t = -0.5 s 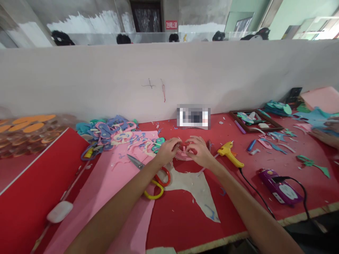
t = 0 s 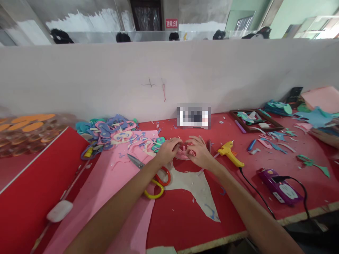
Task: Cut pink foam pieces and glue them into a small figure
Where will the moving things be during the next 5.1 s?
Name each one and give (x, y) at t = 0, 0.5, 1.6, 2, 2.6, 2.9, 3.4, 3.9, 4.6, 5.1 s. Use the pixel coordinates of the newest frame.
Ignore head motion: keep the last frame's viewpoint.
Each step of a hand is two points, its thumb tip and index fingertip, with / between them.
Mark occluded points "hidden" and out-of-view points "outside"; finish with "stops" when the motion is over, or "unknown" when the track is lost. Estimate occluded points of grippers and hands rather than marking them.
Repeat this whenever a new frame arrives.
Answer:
left hand: (179, 145)/(182, 144) (179, 145)/(183, 145) (179, 146)/(182, 147) (179, 146)/(182, 146) (180, 150)/(186, 144) (180, 152)/(188, 142) (180, 152)/(188, 140) (180, 152)/(188, 141) (181, 152)/(188, 142) (183, 152)/(188, 142)
right hand: (187, 152)/(188, 155) (189, 152)/(188, 154) (189, 152)/(188, 154) (188, 152)/(188, 153) (187, 149)/(187, 145) (187, 150)/(186, 144) (189, 150)/(189, 153) stops

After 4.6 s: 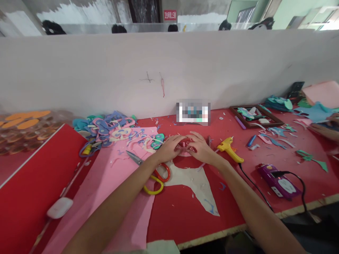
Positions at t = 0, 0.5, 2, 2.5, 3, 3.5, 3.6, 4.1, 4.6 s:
left hand: (180, 149)/(187, 138) (182, 149)/(187, 139) (177, 142)/(183, 138) stops
right hand: (187, 149)/(188, 151) (186, 149)/(187, 151) (182, 146)/(184, 139) stops

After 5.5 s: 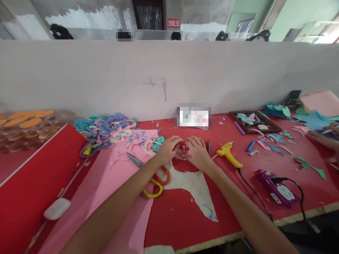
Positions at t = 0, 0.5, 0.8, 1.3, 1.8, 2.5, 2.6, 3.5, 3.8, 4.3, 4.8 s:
pink foam figure with thin band: (183, 154) (182, 154) (183, 154) (184, 154) (184, 154) (184, 154) (183, 153) (185, 144) (186, 143) (183, 147) (185, 142)
left hand: (179, 145)/(184, 142) (179, 145)/(184, 142) (179, 145)/(184, 142) (178, 145)/(183, 142) (179, 145)/(183, 142) (178, 140)/(182, 139) (177, 139)/(181, 138) (177, 140)/(178, 140) (168, 134)/(169, 130) (182, 144)/(181, 142) (166, 133)/(166, 134)
right hand: (183, 153)/(184, 143) (183, 153)/(184, 143) (182, 152)/(185, 142) (187, 158)/(186, 148) (188, 158)/(190, 152) (190, 157)/(185, 147) (189, 155)/(186, 146) (192, 142)/(192, 140) (192, 140)/(193, 140) (185, 145)/(186, 146) (193, 140)/(194, 141)

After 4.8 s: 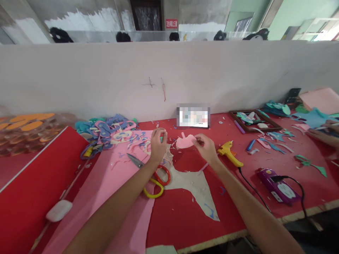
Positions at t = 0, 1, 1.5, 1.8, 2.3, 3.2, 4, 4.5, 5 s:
pink foam figure with thin band: (185, 142) (195, 133) (193, 134) (188, 142) (185, 146) (189, 140) (191, 137) (185, 145) (188, 140)
left hand: (166, 133)/(166, 134) (169, 134)/(170, 137) (167, 139)/(171, 129) (175, 139)/(179, 135) (180, 142)/(179, 144) (168, 133)/(165, 141) (177, 140)/(176, 129) (175, 145)/(179, 132) (173, 138)/(175, 140)
right hand: (193, 139)/(194, 141) (201, 133)/(201, 134) (200, 134)/(200, 134) (195, 137)/(194, 137) (191, 140)/(190, 140) (196, 136)/(195, 135) (197, 135)/(196, 135) (191, 140)/(190, 141) (195, 138)/(194, 138)

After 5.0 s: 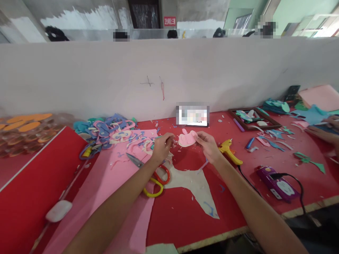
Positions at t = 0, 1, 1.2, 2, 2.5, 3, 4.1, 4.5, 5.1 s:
left hand: (172, 137)/(174, 139) (168, 135)/(169, 133) (172, 135)/(171, 138) (181, 143)/(178, 129) (180, 144)/(179, 130) (179, 143)/(179, 131) (177, 141)/(178, 132) (179, 142)/(180, 133) (179, 143)/(181, 134)
right hand: (194, 136)/(193, 136) (196, 135)/(195, 135) (195, 135)/(194, 135) (189, 139)/(192, 141) (186, 144)/(188, 139) (191, 139)/(190, 137) (193, 138)/(191, 137) (190, 141)/(189, 142) (190, 143)/(189, 144)

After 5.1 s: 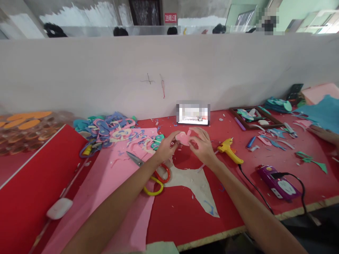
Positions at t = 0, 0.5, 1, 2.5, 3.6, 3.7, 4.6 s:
right hand: (190, 142)/(189, 143) (192, 140)/(190, 141) (190, 141)/(189, 142) (190, 141)/(190, 142) (193, 139)/(191, 139) (193, 138)/(192, 134) (189, 140)/(190, 131)

